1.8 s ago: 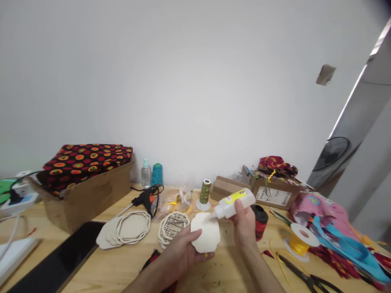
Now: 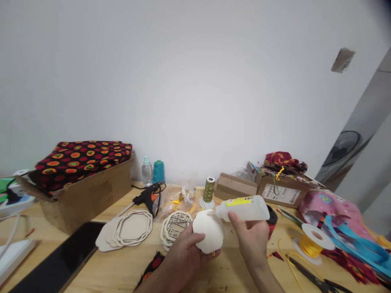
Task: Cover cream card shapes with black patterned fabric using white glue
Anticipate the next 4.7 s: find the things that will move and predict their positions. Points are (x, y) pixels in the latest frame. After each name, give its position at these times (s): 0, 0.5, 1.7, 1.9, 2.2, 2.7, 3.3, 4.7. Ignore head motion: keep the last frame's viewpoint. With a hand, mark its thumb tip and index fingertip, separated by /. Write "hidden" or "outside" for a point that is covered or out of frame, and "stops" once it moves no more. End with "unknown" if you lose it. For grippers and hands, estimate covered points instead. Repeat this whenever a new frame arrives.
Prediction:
cream scalloped card shape: (208, 231) (212, 235) (215, 241) stops
left hand: (207, 233)/(208, 210) (208, 237)/(214, 218) (207, 237)/(215, 223) (208, 237)/(216, 225) (207, 237)/(216, 224) (208, 235)/(215, 222) (207, 237)/(215, 223) (208, 239)/(217, 225)
right hand: (229, 210)/(231, 201) (230, 209)/(232, 205) (236, 202)/(238, 200) (237, 201)/(238, 200) (236, 203)/(239, 201) (239, 200)/(239, 198) stops

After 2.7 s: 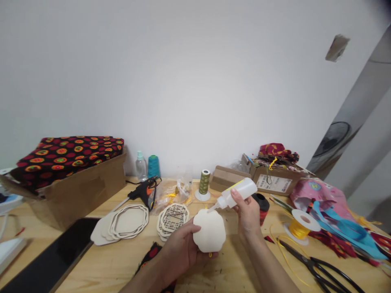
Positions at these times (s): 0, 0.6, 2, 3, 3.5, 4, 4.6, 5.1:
white glue bottle with yellow label: (237, 193) (238, 193) (239, 193) (236, 198) (237, 197) (235, 198) (235, 199) (233, 202)
right hand: (232, 191)/(233, 189) (231, 192)/(234, 190) (232, 191)/(233, 188) (223, 198)/(227, 196) (223, 197)/(229, 194) (222, 200)/(229, 199) (220, 199)/(228, 200) (217, 204)/(225, 201)

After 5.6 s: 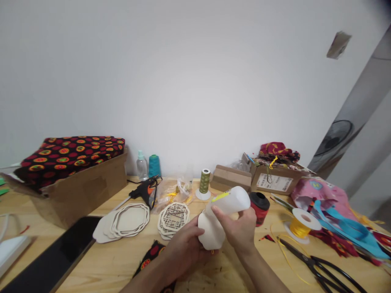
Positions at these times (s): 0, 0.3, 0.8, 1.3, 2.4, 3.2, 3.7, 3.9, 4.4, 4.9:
cream scalloped card shape: (211, 230) (212, 229) (210, 225) (209, 224) (208, 221) (209, 222) (207, 219) (208, 220) (204, 216) (203, 215)
white glue bottle with yellow label: (230, 203) (234, 199) (241, 195) (240, 195) (242, 196) (237, 198) (242, 195) stops
left hand: (205, 232)/(214, 214) (205, 231)/(214, 215) (204, 227)/(211, 209) (203, 225)/(210, 208) (202, 223)/(203, 199) (204, 223)/(205, 201) (200, 221)/(202, 199) (202, 222)/(204, 200) (198, 218)/(198, 197) (197, 218)/(196, 197)
right hand: (214, 204)/(223, 203) (218, 201)/(225, 199) (227, 196)/(233, 193) (226, 196)/(233, 194) (227, 196)/(233, 194) (222, 200)/(229, 197) (228, 196)/(235, 194) (226, 196)/(233, 195) (228, 195)/(236, 194) (229, 194)/(236, 192)

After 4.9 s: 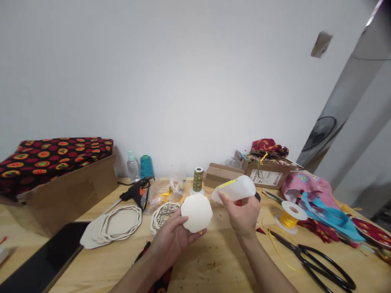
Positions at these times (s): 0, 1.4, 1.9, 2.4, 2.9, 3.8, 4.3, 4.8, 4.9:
cream scalloped card shape: (196, 213) (190, 207) (188, 205) (188, 205) (192, 209) (186, 204) stops
white glue bottle with yellow label: (235, 190) (232, 192) (230, 192) (233, 193) (236, 194) (231, 193) (228, 196) (225, 198) (229, 196)
left hand: (190, 216)/(189, 196) (184, 210)/(183, 191) (181, 208)/(179, 189) (184, 210)/(183, 192) (187, 213)/(185, 194) (183, 209)/(182, 191) stops
right hand: (221, 191)/(227, 189) (217, 194)/(224, 192) (216, 195)/(223, 194) (217, 197)/(224, 192) (218, 196)/(226, 191) (218, 197)/(222, 191) (214, 200)/(220, 196) (210, 203)/(218, 197) (214, 201)/(220, 195)

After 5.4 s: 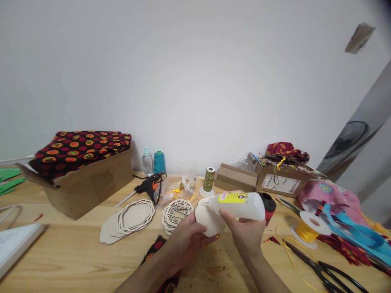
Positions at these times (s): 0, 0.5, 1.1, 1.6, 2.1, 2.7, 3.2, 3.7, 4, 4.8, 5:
cream scalloped card shape: (210, 217) (211, 219) (211, 220) (212, 221) (212, 221) (213, 222) (213, 223) (212, 223) (213, 224) (204, 214) (196, 213)
white glue bottle with yellow label: (238, 204) (237, 206) (234, 206) (234, 205) (232, 205) (236, 202) (235, 204) (231, 207) (229, 209) (240, 196) (246, 192)
left hand: (208, 227)/(212, 203) (210, 230)/(213, 204) (210, 230)/(212, 202) (210, 232)/(215, 209) (210, 233)/(216, 211) (211, 233)/(215, 209) (211, 235)/(216, 209) (210, 235)/(216, 208) (210, 237)/(218, 213) (198, 209)/(208, 203) (196, 206)/(199, 198)
right hand: (222, 207)/(233, 198) (219, 207)/(229, 199) (218, 207)/(227, 199) (216, 210)/(226, 200) (216, 210)/(224, 200) (219, 205)/(227, 200) (219, 206)/(228, 197) (216, 214)/(224, 203) (213, 216)/(222, 206) (233, 197)/(236, 188) (246, 188)/(245, 184)

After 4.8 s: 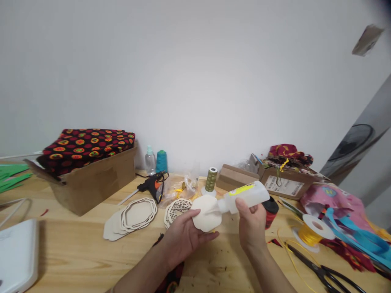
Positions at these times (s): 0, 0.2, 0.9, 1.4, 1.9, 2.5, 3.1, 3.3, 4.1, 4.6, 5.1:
cream scalloped card shape: (206, 213) (199, 212) (200, 217) (201, 218) (202, 217) (199, 209) (203, 217) stops
white glue bottle with yellow label: (244, 197) (249, 193) (254, 193) (243, 199) (243, 200) (247, 202) (244, 207) stops
left hand: (201, 209)/(210, 203) (199, 206)/(201, 198) (200, 212)/(200, 205) (201, 215)/(200, 203) (202, 214)/(200, 203) (198, 208)/(198, 197) (206, 216)/(203, 205) (207, 219)/(203, 207) (208, 219)/(204, 207) (209, 219)/(205, 207) (206, 217)/(202, 206)
right hand: (237, 197)/(239, 189) (249, 189)/(249, 185) (251, 190)/(252, 184) (227, 202)/(233, 197) (228, 202)/(233, 201) (230, 203)/(238, 196) (226, 208)/(238, 197) (224, 209)/(235, 196) stops

